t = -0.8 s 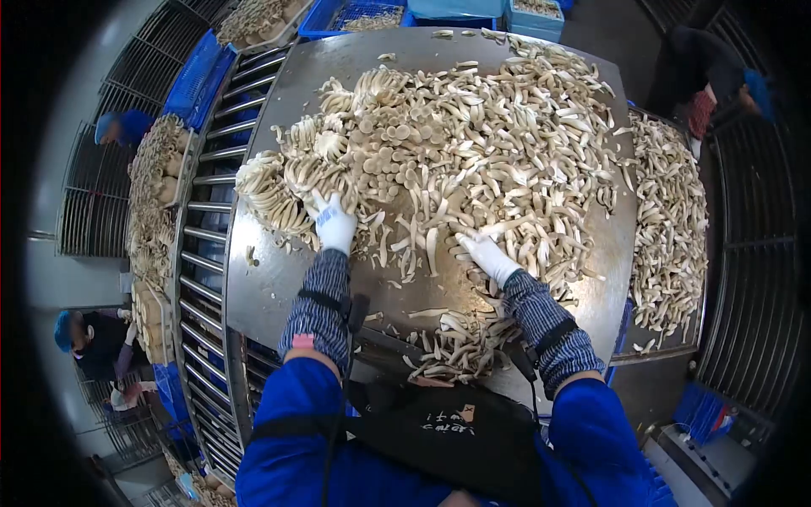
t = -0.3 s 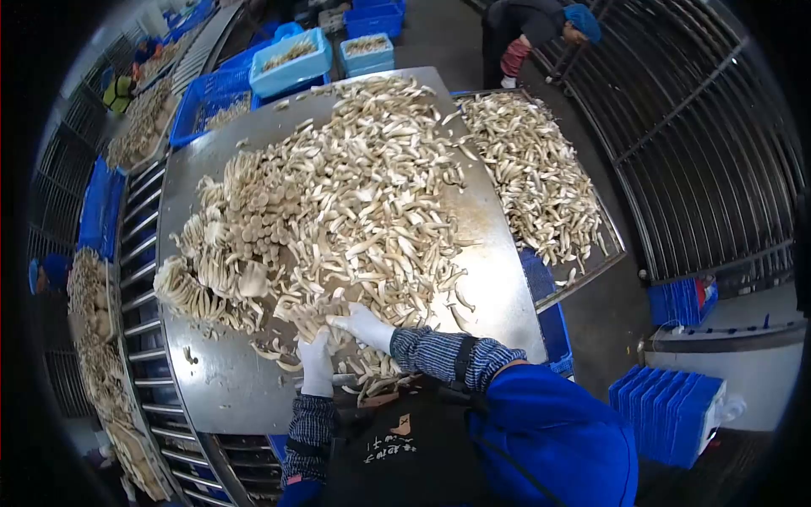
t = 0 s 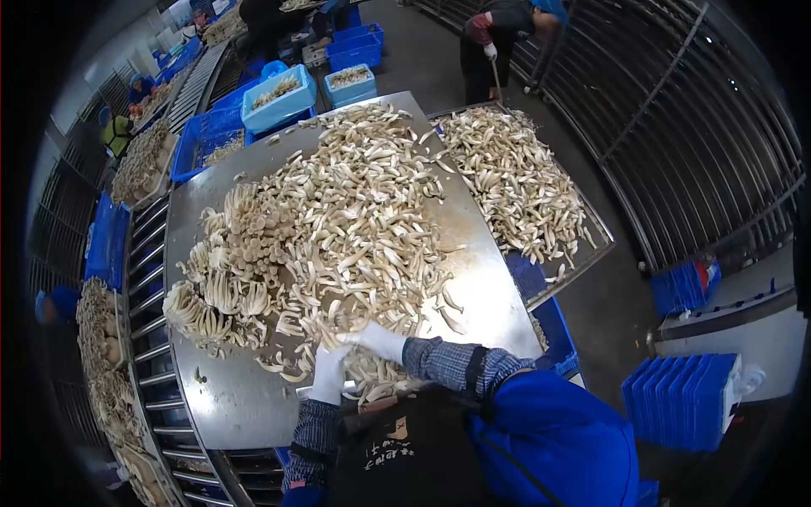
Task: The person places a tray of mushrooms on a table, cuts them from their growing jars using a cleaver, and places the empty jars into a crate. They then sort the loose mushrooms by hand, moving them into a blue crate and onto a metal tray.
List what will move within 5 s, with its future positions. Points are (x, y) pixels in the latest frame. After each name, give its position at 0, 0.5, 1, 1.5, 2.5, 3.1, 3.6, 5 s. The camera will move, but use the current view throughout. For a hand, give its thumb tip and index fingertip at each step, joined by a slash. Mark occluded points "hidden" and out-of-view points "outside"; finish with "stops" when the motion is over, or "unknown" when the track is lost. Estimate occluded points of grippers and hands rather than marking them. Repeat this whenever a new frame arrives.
bunch of pale mushrooms: (332, 330) (343, 339) (353, 341) (357, 343) (340, 328) (346, 331) (337, 325) hidden
left hand: (342, 342)/(336, 326) (348, 348)/(347, 341) (357, 346)/(350, 334) (346, 347)/(347, 338) (344, 347)/(344, 330) (356, 341)/(353, 330) (334, 337)/(337, 330) (293, 326)/(291, 306)
right hand: (342, 332)/(343, 329) (350, 340)/(351, 340) (357, 329)/(351, 333) (363, 324)/(359, 336) (349, 329)/(345, 329) (354, 335)/(345, 324) (352, 321)/(352, 313) (351, 385)/(346, 378)

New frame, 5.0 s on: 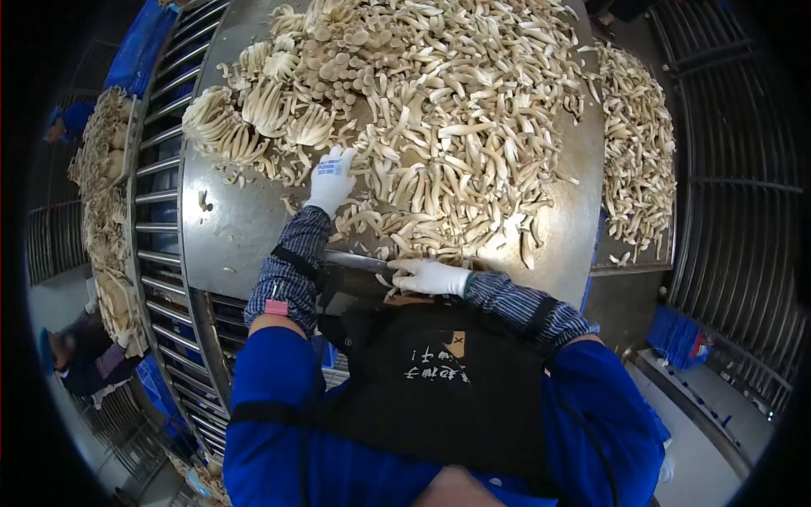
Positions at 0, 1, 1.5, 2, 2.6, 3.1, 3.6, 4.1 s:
small clump of mushrooms: (345, 150) (422, 219) (422, 216) hidden hidden hidden hidden hidden
handful of loose mushrooms: hidden hidden hidden (454, 210) (449, 174) (451, 174) (455, 174) (469, 165)
left hand: (348, 176)/(356, 151) (423, 228)/(425, 217) (405, 231)/(403, 219) (338, 237)/(320, 221) (344, 215)/(336, 204) (366, 234)/(356, 224) (252, 307)/(234, 307) (338, 198)/(328, 193)
right hand: (398, 279)/(391, 264) (436, 209)/(432, 209) (459, 197)/(440, 211) (448, 203)/(445, 201) (444, 171)/(443, 150) (446, 163)/(445, 157) (446, 171)/(447, 168) (460, 163)/(461, 150)

